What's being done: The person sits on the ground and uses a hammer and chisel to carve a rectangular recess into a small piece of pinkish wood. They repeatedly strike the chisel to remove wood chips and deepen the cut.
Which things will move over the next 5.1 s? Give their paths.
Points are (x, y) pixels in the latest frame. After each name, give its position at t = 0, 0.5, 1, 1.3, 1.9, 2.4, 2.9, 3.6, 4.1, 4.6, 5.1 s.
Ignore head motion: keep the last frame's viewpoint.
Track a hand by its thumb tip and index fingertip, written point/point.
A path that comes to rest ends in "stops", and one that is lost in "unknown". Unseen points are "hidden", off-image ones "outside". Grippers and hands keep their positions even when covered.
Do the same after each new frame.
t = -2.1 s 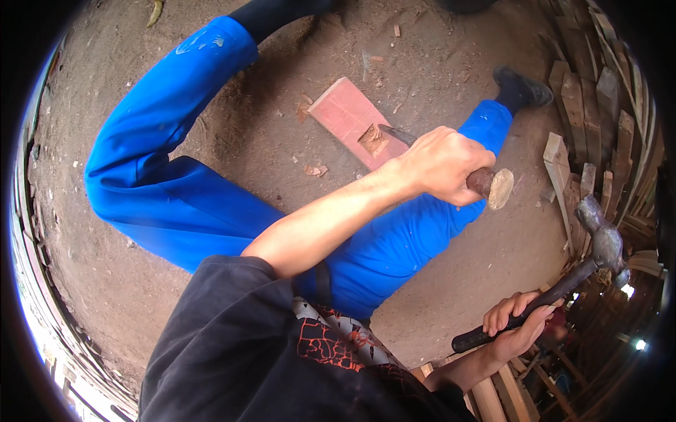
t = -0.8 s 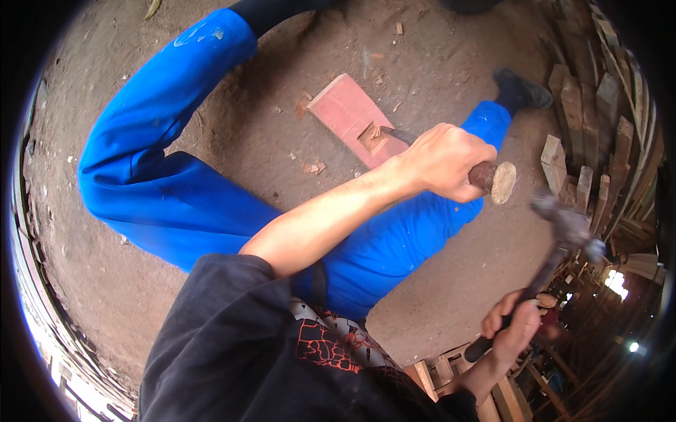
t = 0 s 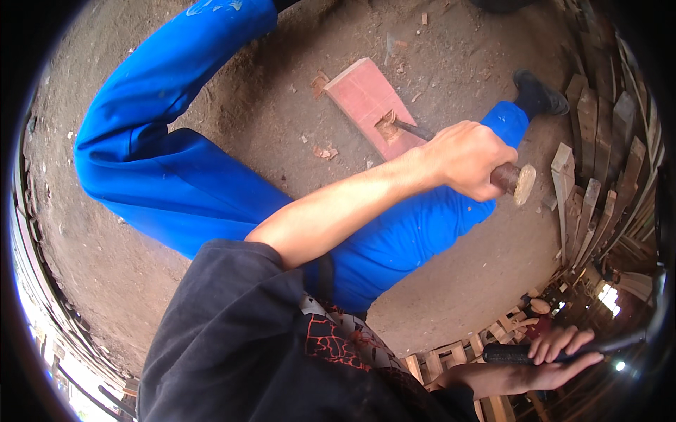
ball-peen hammer with black handle: (602, 346) (568, 300) (573, 318) (554, 298) (535, 281) (532, 278) (537, 282) (565, 310) (553, 293) (587, 352) (603, 331)
wood-handled chisel: (463, 158) (469, 157) (469, 155) (466, 157) (466, 160) (466, 152) (469, 148) (470, 147) (471, 145) (471, 143) (463, 150)
left hand: (496, 183)/(494, 168) (496, 181)/(504, 164) (496, 182)/(506, 161) (493, 181)/(499, 163) (501, 189)/(501, 173) (493, 178)/(503, 160) (491, 175)/(505, 155) (493, 173)/(508, 152) (495, 171)/(507, 150) (504, 168)/(511, 147) (493, 173)/(496, 158)
right hand: (595, 355)/(569, 346) (565, 318)/(528, 316) (563, 331)/(527, 326) (556, 319)/(521, 320) (533, 299)/(498, 310) (531, 295)/(498, 306) (535, 303)/(500, 312) (562, 326)/(529, 327) (550, 313)/(514, 320) (584, 359)/(553, 343) (601, 344)/(571, 340)

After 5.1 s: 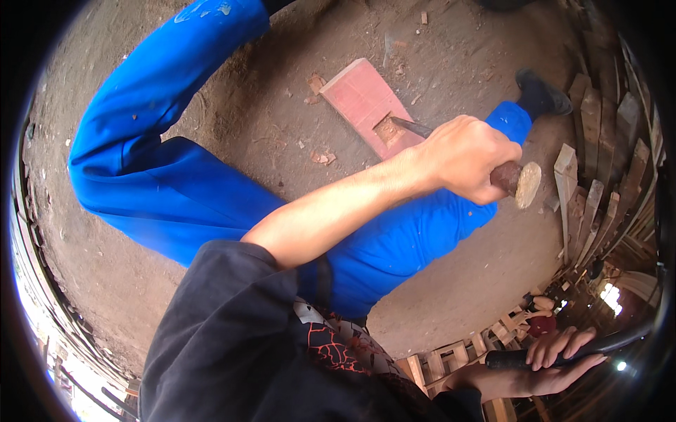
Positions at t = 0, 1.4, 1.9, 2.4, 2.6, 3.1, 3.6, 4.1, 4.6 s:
ball-peen hammer with black handle: (602, 345) (532, 268) (406, 229) (392, 226) (392, 221) (400, 221) stops
wood-handled chisel: (465, 156) (463, 142) (366, 28) (451, 117) (461, 132) (478, 131) (462, 140) (465, 132) (447, 123)
left hand: (496, 180)/(499, 165) (500, 160)/(505, 142) outside (474, 87)/(465, 91) (480, 108)/(474, 114) (490, 120)/(490, 121) (471, 133)/(468, 130) (472, 128)/(474, 129) (470, 99)/(464, 98)
right hand: (599, 357)/(570, 353) (534, 282)/(499, 289) (401, 235)/(389, 257) (387, 229)/(378, 249) (386, 224)/(380, 245) (395, 220)/(385, 247) (396, 217)/(385, 244) stops

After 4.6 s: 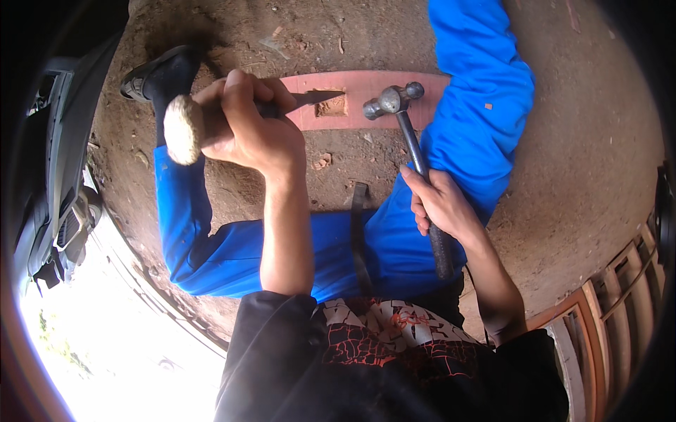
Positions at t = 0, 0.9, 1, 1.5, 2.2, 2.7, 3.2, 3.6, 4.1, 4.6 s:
ball-peen hammer with black handle: (419, 165) (420, 161) (419, 157) (416, 141) (427, 146) (425, 156) (425, 159) (432, 167) (440, 164) (506, 137)
wood-handled chisel: (251, 112) (358, 175) (382, 178) (377, 173) (421, 125) (262, 111) (280, 150) (305, 175) (355, 191) (430, 162)
pinkish wood plank with recess: (349, 101) (349, 101) (349, 101) (349, 101) (349, 101) (349, 101) (350, 101) (370, 106) (375, 121) (375, 121)
left hand: (237, 75)/(235, 81) (399, 178)/(386, 179) (426, 199)/(413, 193) (428, 177)/(409, 181) (479, 140)/(460, 115) (325, 117)/(311, 72) (324, 136)/(295, 94) (344, 144)/(309, 123) (406, 215)/(399, 195) (488, 187)/(483, 167)
right hand: (406, 170)/(419, 199) (406, 167)/(417, 194) (409, 170)/(414, 193) (415, 156)/(414, 172) (427, 174)/(426, 189) (411, 158)/(425, 182) (415, 163)/(425, 183) (416, 170)/(425, 183) (428, 173)/(431, 186) (518, 187)/(499, 190)

